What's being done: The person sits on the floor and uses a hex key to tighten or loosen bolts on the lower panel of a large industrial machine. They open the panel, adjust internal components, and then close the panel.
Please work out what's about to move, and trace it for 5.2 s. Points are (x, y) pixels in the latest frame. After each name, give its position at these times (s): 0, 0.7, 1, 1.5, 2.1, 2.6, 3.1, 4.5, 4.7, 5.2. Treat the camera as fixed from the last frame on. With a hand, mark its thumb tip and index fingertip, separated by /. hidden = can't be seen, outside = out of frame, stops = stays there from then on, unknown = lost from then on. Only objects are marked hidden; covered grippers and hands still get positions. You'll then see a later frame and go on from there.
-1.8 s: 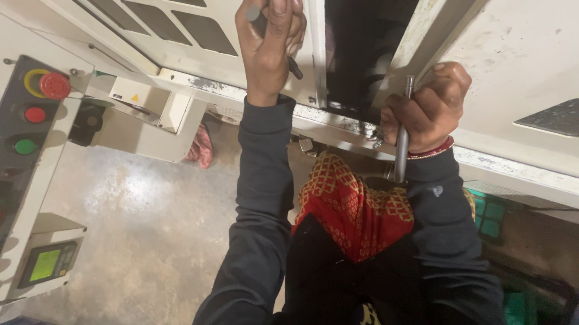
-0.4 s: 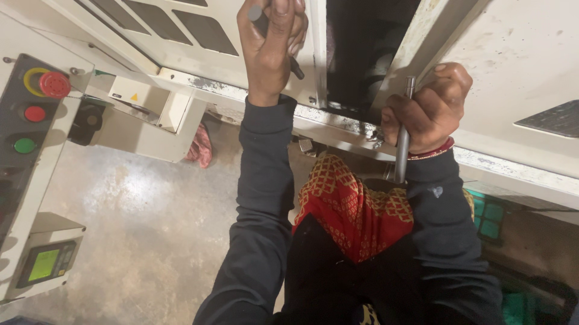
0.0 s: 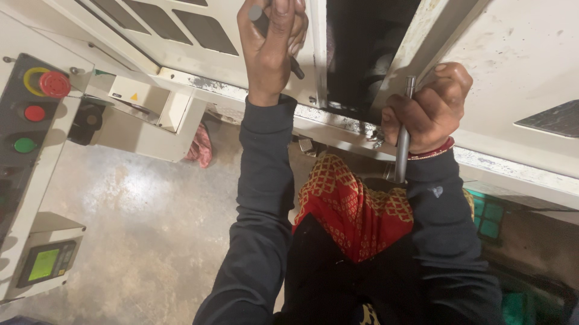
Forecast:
cream sliding machine door with windows and white handle: (205, 41) (211, 33) (218, 32) (217, 34) (213, 31) (211, 30) (208, 29) (221, 32) stops
cream sliding machine door with windows and worn metal handle: (516, 77) (522, 69) (529, 68) (529, 70) (524, 68) (520, 66) (518, 65) (532, 65) stops
dark gray metal rod: (277, 41) (281, 33) (287, 33) (288, 34) (285, 32) (281, 31) (279, 30) (290, 33) stops
shiny machined steel rod: (404, 129) (409, 123) (413, 123) (414, 124) (412, 122) (408, 121) (406, 120) (416, 120) stops
left hand: (284, 2)/(299, 19) outside/(304, 11) outside/(310, 7) outside/(310, 12) outside/(308, 4) outside/(305, 8) outside/(304, 5) outside/(309, 5) stops
right hand: (382, 105)/(390, 103) (385, 100)/(396, 95) (390, 99)/(399, 94) (389, 101)/(399, 97) (390, 99)/(397, 96) (384, 98)/(394, 95) (383, 96)/(392, 93) (393, 102)/(403, 93) stops

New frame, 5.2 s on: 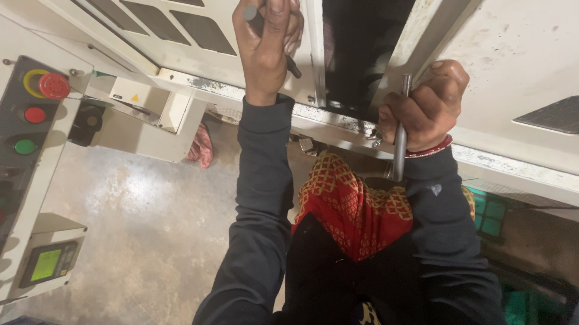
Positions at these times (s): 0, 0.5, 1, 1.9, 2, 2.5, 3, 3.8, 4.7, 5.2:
cream sliding machine door with windows and white handle: (204, 41) (204, 39) (206, 38) (211, 38) (212, 35) (212, 31) (214, 27) outside outside outside
cream sliding machine door with windows and worn metal handle: (514, 75) (516, 74) (518, 71) (524, 70) (527, 68) (526, 64) (529, 59) outside outside hidden
dark gray metal rod: (273, 42) (274, 40) (277, 38) (282, 37) (284, 35) (284, 30) (288, 26) (243, 22) outside (101, 0)
shiny machined steel rod: (402, 127) (403, 126) (405, 124) (410, 124) (412, 121) (412, 118) (415, 115) (398, 132) (543, 161) hidden
left hand: (278, 1)/(292, 17) outside/(293, 14) outside/(296, 11) outside/(303, 9) outside/(306, 7) outside/(306, 0) outside/(308, 2) outside outside outside
right hand: (378, 108)/(389, 100) (380, 108)/(390, 99) (382, 107)/(393, 96) (386, 104)/(397, 96) (388, 103)/(399, 94) (390, 95)/(398, 91) (391, 94)/(401, 89) (370, 97)/(382, 103) (552, 115)/(553, 124) unknown

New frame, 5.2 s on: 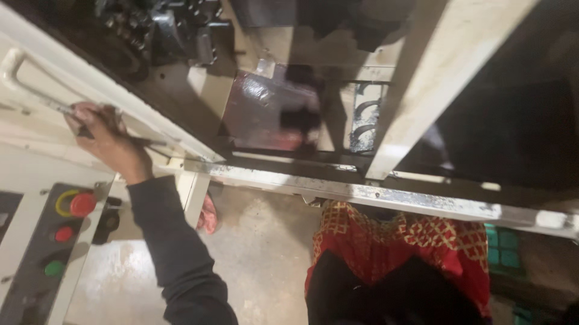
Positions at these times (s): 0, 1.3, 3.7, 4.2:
cream sliding machine door with windows and white handle: (63, 95) (126, 121) stops
dark gray metal rod: (113, 137) (274, 117) hidden hidden
left hand: (80, 109)/(93, 108) (279, 117)/(284, 111) (265, 156)/(260, 140) (260, 150)/(258, 138)

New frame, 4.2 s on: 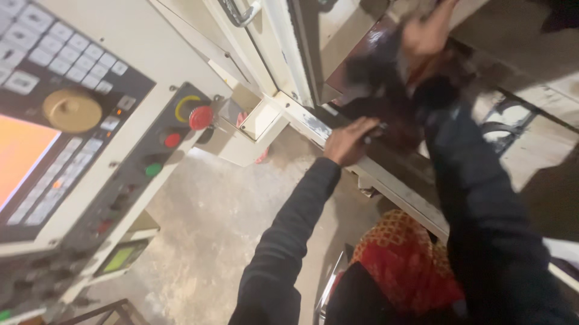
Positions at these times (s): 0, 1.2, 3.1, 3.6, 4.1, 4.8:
shiny machined steel rod: (371, 135) outside outside outside outside outside
left hand: (371, 136)/(377, 122) outside outside outside outside outside

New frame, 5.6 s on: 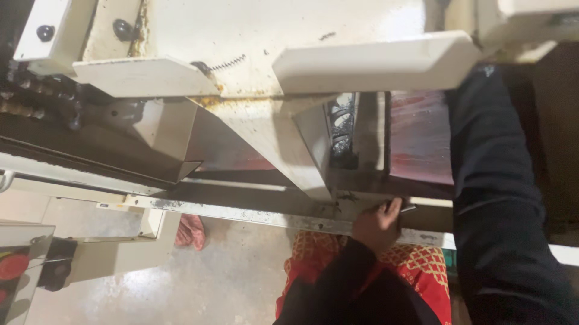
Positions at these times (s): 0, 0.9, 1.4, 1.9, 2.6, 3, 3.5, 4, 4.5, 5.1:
cream sliding machine door with windows and white handle: (59, 179) (59, 179) (59, 179) (59, 179) (59, 179) (59, 179) (61, 148) (104, 112) (178, 95) (192, 138)
cream sliding machine door with windows and worn metal handle: hidden hidden hidden (475, 197) (374, 186) (372, 184) (358, 184) (337, 185) (334, 180) (402, 164)
shiny machined steel rod: hidden hidden hidden hidden hidden hidden hidden (352, 177) (348, 174) (343, 200)
shiny machined steel rod: (398, 211) (402, 212) (403, 204) (351, 207) (43, 313) (76, 278) outside (94, 175) (208, 163) (267, 212)
left hand: (396, 220)/(399, 199) (403, 213)/(400, 202) (405, 206)/(401, 196) (357, 204)/(356, 199) (2, 311)/(32, 296) (38, 267)/(57, 258) outside (104, 163)/(87, 153) (226, 163)/(219, 143) (298, 208)/(290, 185)
right hand: (433, 13)/(438, 12) (542, 162)/(538, 162) (560, 246)/(551, 243) (503, 216)/(492, 215) (402, 184)/(395, 184) (394, 180)/(389, 174) (359, 178)/(365, 157) (343, 186)/(349, 160) (340, 185)/(344, 165) (334, 194)/(335, 179)

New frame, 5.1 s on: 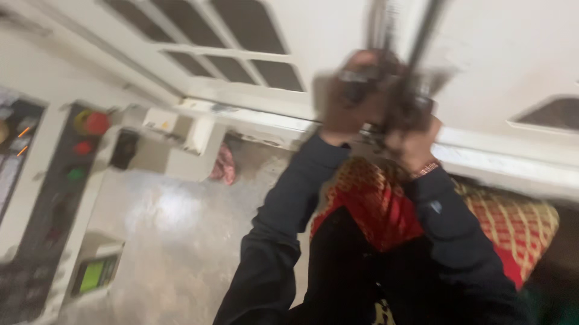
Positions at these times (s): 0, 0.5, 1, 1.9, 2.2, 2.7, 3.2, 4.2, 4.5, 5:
cream sliding machine door with windows and worn metal handle: (507, 68) (487, 62) stops
shiny machined steel rod: (414, 117) (374, 189) (493, 258) outside outside outside outside (539, 281) (473, 253) (481, 253)
shiny machined steel rod: (356, 93) (363, 173) (450, 236) (479, 261) (481, 260) (477, 254) (476, 255) (484, 258) (480, 260) outside
left hand: (392, 90)/(391, 60) (370, 153)/(378, 152) (461, 223)/(471, 228) (498, 257)/(510, 264) (496, 256)/(510, 262) (491, 251)/(503, 258) (492, 252)/(503, 259) (494, 249)/(509, 257) (496, 252)/(509, 260) (504, 249)/(516, 256)
right hand: (406, 110)/(410, 95) (381, 200)/(374, 195) outside outside outside outside outside (523, 294)/(528, 289) (471, 262)/(481, 258) outside

